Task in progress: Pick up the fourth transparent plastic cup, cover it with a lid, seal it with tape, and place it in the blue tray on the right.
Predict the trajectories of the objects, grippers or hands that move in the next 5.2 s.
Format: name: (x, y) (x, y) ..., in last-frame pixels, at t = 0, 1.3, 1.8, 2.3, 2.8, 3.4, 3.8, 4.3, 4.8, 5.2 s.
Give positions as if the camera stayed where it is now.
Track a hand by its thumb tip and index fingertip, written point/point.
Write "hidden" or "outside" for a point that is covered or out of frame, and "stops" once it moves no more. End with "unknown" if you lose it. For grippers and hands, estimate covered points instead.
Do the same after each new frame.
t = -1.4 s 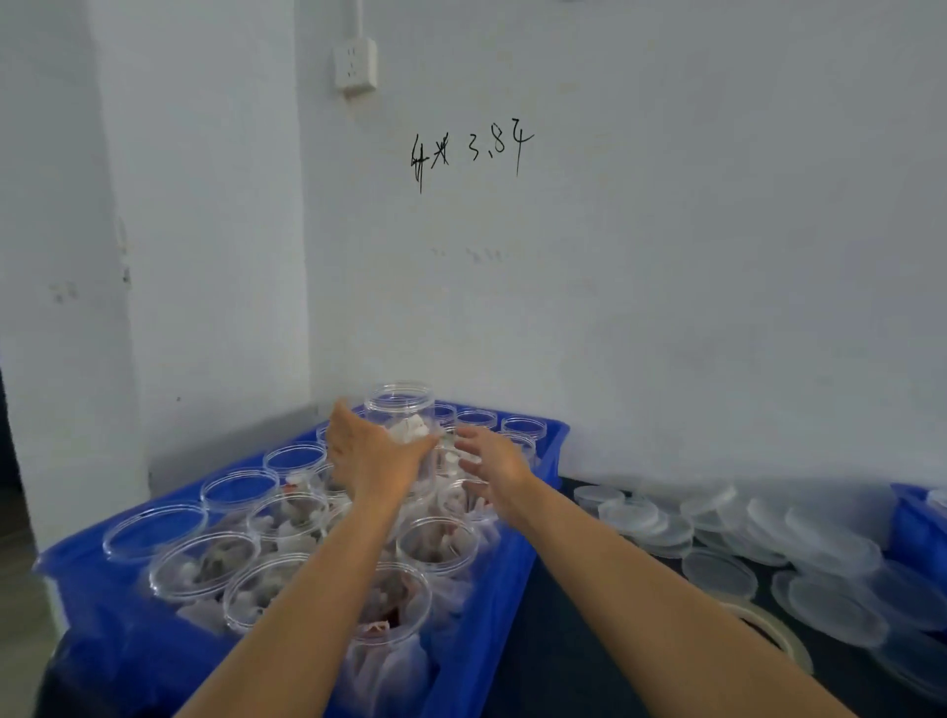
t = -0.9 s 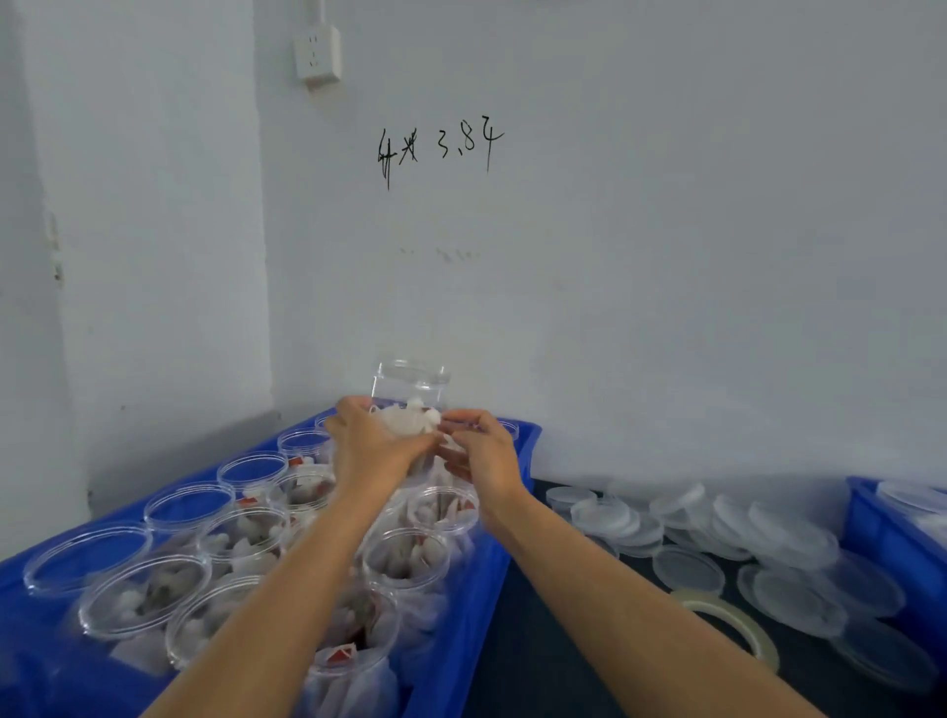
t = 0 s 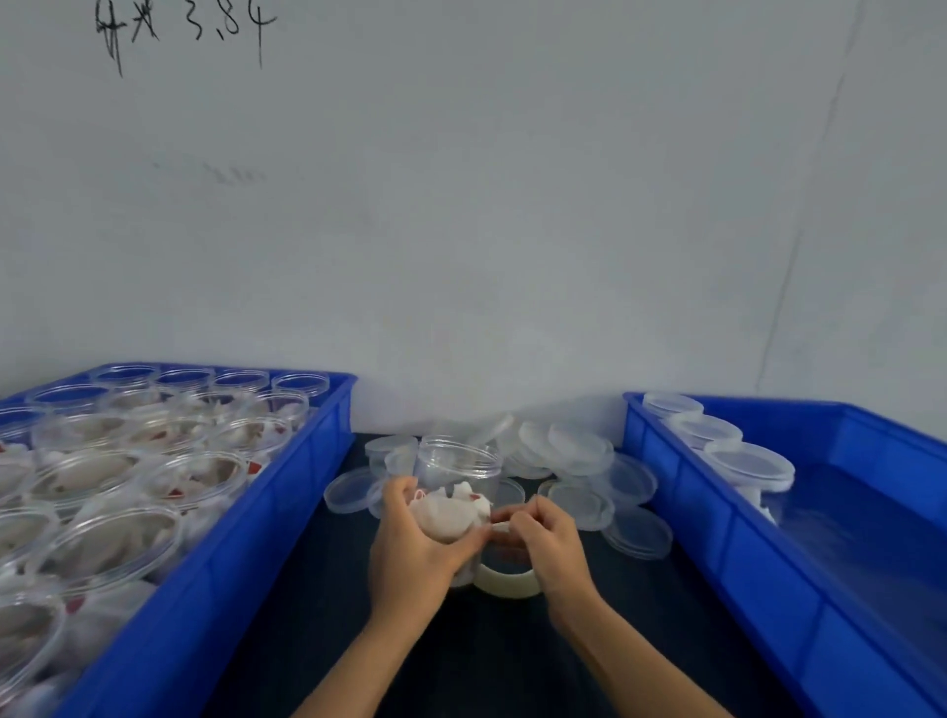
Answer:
transparent plastic cup with white sachets: (451, 508) (429, 507) (422, 510) (428, 508) (447, 523) (431, 531) (427, 531) (424, 538) (417, 528) (436, 519)
translucent round plastic lid: (582, 503) (572, 497) (512, 459) (519, 472) (483, 483) (485, 496) (481, 498) (476, 512) (469, 502) (495, 511)
left hand: (493, 526)/(424, 477) (463, 538)/(396, 474) (458, 548)/(395, 490) (459, 549)/(401, 474) (481, 574)/(431, 479) (450, 557)/(395, 487) (417, 520)/(393, 475) (411, 501)/(417, 494) (400, 499)/(412, 484) (429, 526)/(402, 474)
right hand: (509, 527)/(511, 531) (545, 504)/(592, 482) (489, 495)/(519, 425) (504, 496)/(521, 417) (470, 482)/(470, 449) (470, 477)/(471, 471) (475, 486)/(472, 464) (466, 508)/(464, 462) (454, 491)/(440, 451) (481, 458)/(450, 457)

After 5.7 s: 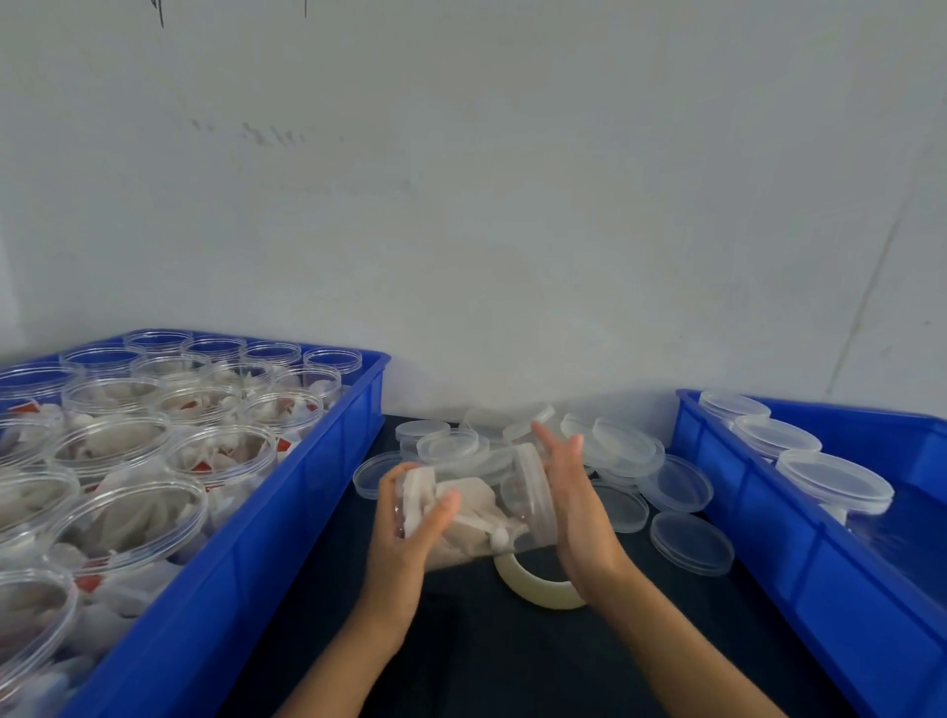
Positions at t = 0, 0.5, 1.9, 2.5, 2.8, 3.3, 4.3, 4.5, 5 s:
transparent plastic cup with white sachets: (473, 512) (472, 512) (440, 530) stops
translucent round plastic lid: (536, 496) (535, 493) (437, 475) stops
roll of yellowish clear tape: (547, 564) (547, 564) (554, 535) (549, 554) (549, 546) (555, 547) (553, 558) (549, 562) (570, 555)
left hand: (461, 500)/(438, 462) (465, 505)/(440, 470) (468, 502)/(390, 452) (554, 595)/(525, 486) (543, 579)/(540, 484) (555, 577)/(553, 558) (511, 562)/(521, 566) (513, 564)/(521, 567) (521, 533)/(502, 506)
right hand: (564, 432)/(517, 415) (529, 447)/(503, 447) (564, 562)/(560, 569) (584, 553)/(561, 569) (550, 540)/(540, 592) (555, 623)/(517, 558) (519, 595)/(506, 545) (529, 583)/(526, 530) (553, 572)/(524, 582)

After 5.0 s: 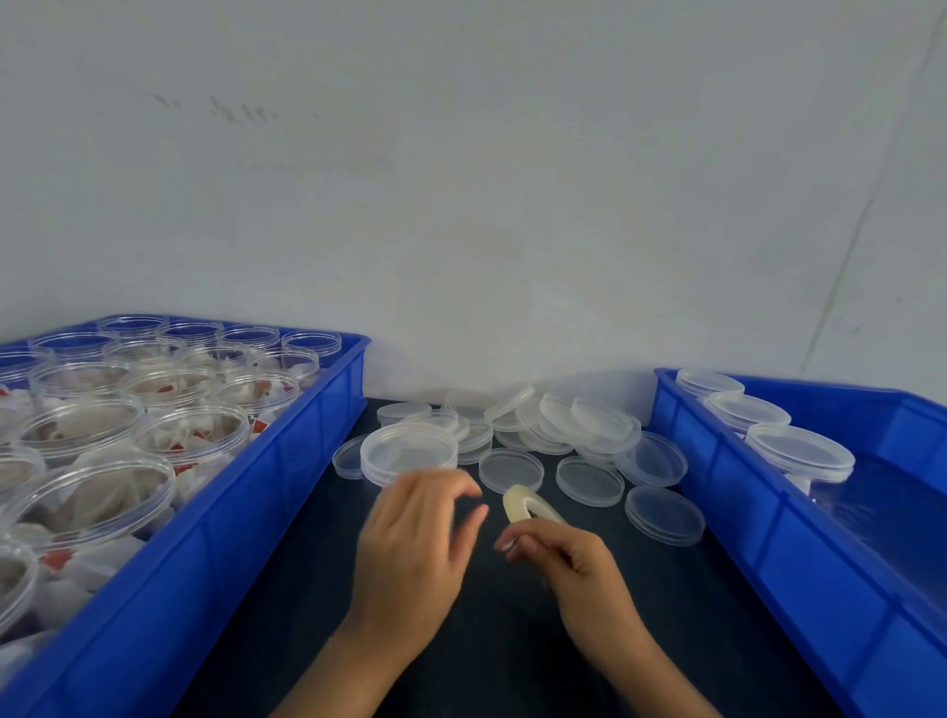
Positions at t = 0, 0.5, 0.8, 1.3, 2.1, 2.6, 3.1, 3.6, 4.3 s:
transparent plastic cup with white sachets: (410, 506) (417, 515) (434, 522) (443, 526) (441, 528) (441, 526) (439, 529) (445, 532) (433, 533)
translucent round plastic lid: (408, 450) (416, 451) (435, 448) (442, 454) (442, 455) (439, 453) (442, 455) (450, 456) (438, 461)
roll of yellowish clear tape: (537, 526) (541, 524) (545, 529) (546, 510) (553, 538) (550, 520) (553, 531) (557, 541) (555, 549)
left hand: (489, 504)/(470, 479) (459, 515)/(394, 430) (468, 501)/(415, 425) (484, 503)/(426, 444) (498, 501)/(408, 429) (498, 501)/(408, 427) (502, 512)/(412, 429) (503, 518)/(412, 437) (481, 494)/(412, 443)
right hand: (523, 543)/(493, 553) (511, 502)/(522, 537) (481, 477)/(496, 514) (474, 456)/(490, 496) (470, 460)/(482, 501) (466, 461)/(481, 499) (465, 457)/(486, 495) (473, 462)/(496, 497) (468, 473)/(451, 430)

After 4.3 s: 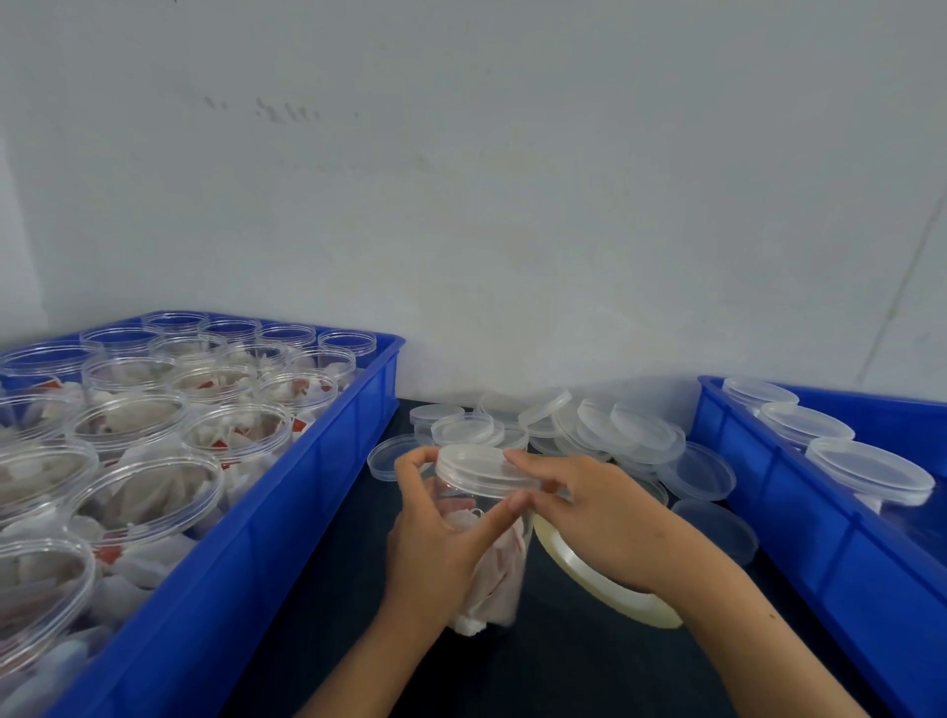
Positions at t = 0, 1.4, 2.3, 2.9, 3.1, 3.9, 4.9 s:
transparent plastic cup with white sachets: (484, 543) (472, 556) (462, 540) (461, 545) (458, 545) (452, 534) (465, 546)
translucent round plastic lid: (487, 468) (478, 474) (464, 461) (468, 467) (468, 466) (461, 462) (476, 468)
roll of yellowish clear tape: (610, 565) hidden (581, 548) (577, 536) (575, 532) hidden hidden
left hand: (534, 505)/(458, 448) (488, 498)/(459, 458) (502, 485)/(449, 443) (482, 498)/(462, 455) (481, 497)/(445, 447) (511, 487)/(450, 450) (493, 476)/(481, 459)
right hand: (516, 481)/(496, 435) (529, 471)/(506, 440) (511, 485)/(507, 461) (515, 486)/(490, 457) (513, 486)/(504, 437) (508, 481)/(486, 432) (518, 472)/(500, 436)

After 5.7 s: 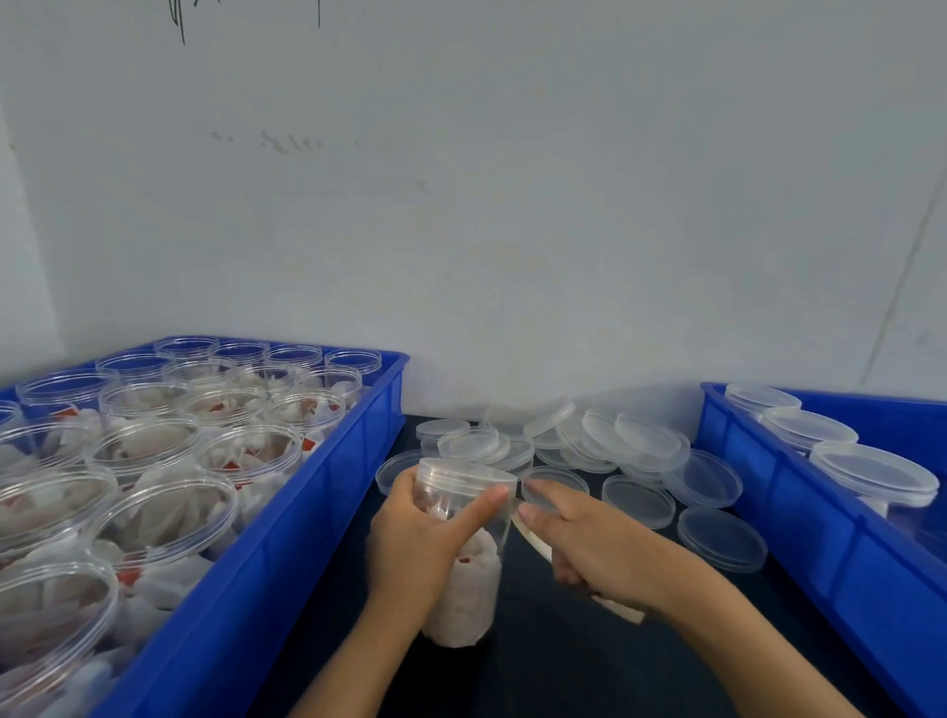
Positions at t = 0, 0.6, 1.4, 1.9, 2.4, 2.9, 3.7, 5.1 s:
translucent round plastic lid: (466, 477) (479, 484) (474, 479) (460, 476) (475, 484) (487, 483) (478, 485) (471, 483)
roll of yellowish clear tape: (582, 563) (583, 547) (577, 548) (569, 546) (589, 525) (589, 524) (590, 524) (579, 549)
left hand: (504, 495)/(459, 478) (501, 521)/(459, 462) (517, 522)/(449, 459) (498, 511)/(434, 457) (498, 514)/(436, 449) (524, 517)/(477, 456) (511, 523)/(470, 468) (499, 519)/(466, 468)
right hand: (516, 497)/(514, 460) (521, 494)/(504, 453) (523, 492)/(497, 453) (506, 493)/(535, 556) (518, 490)/(525, 472) (527, 493)/(506, 455) (536, 497)/(558, 529) (524, 507)/(522, 477)

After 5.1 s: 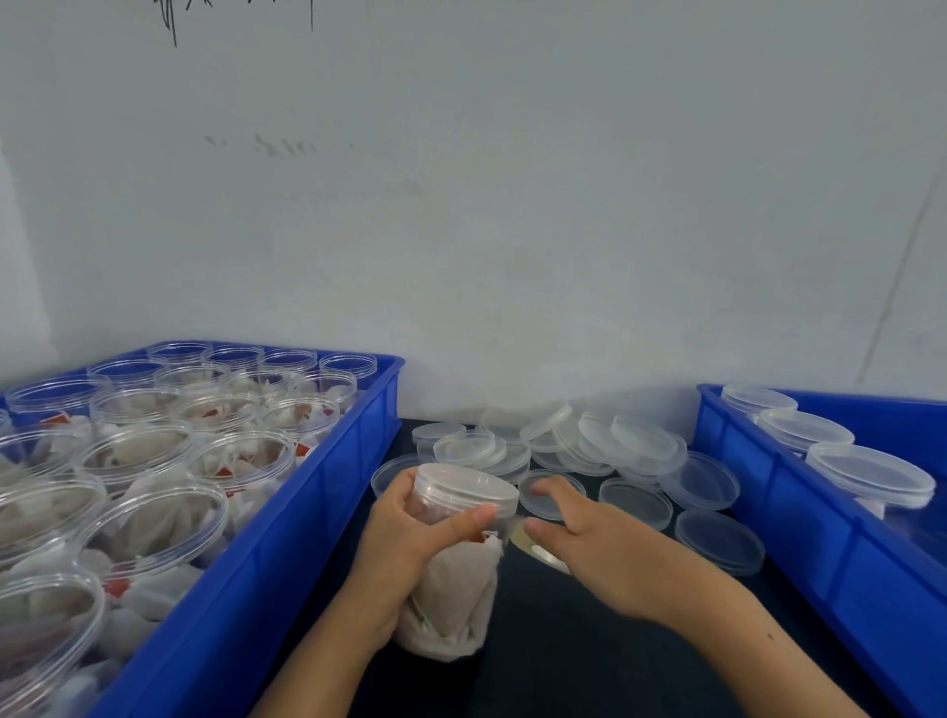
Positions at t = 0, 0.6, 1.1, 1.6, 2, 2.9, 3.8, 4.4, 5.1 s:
transparent plastic cup with white sachets: (453, 567) (465, 561) (462, 567) (456, 562) (448, 559) (450, 568) (458, 551) (457, 547) (460, 542)
translucent round plastic lid: (466, 489) (478, 483) (469, 489) (464, 484) (450, 479) (462, 488) (468, 483) (472, 488) (485, 496)
roll of yellowish clear tape: (576, 554) (579, 556) (574, 562) (575, 531) (572, 534) (565, 528) (567, 539) (572, 562) (577, 590)
left hand: (493, 524)/(461, 473) (478, 481)/(460, 472) (519, 522)/(451, 459) (502, 522)/(454, 459) (483, 507)/(438, 453) (484, 520)/(439, 469) (518, 519)/(457, 459) (533, 529)/(452, 453) (550, 548)/(466, 454)
right hand: (519, 512)/(518, 481) (516, 497)/(507, 458) (499, 505)/(539, 513) (526, 498)/(557, 536) (529, 497)/(569, 540) (512, 492)/(546, 527) (509, 508)/(534, 538) (508, 523)/(539, 563) (518, 564)/(520, 578)

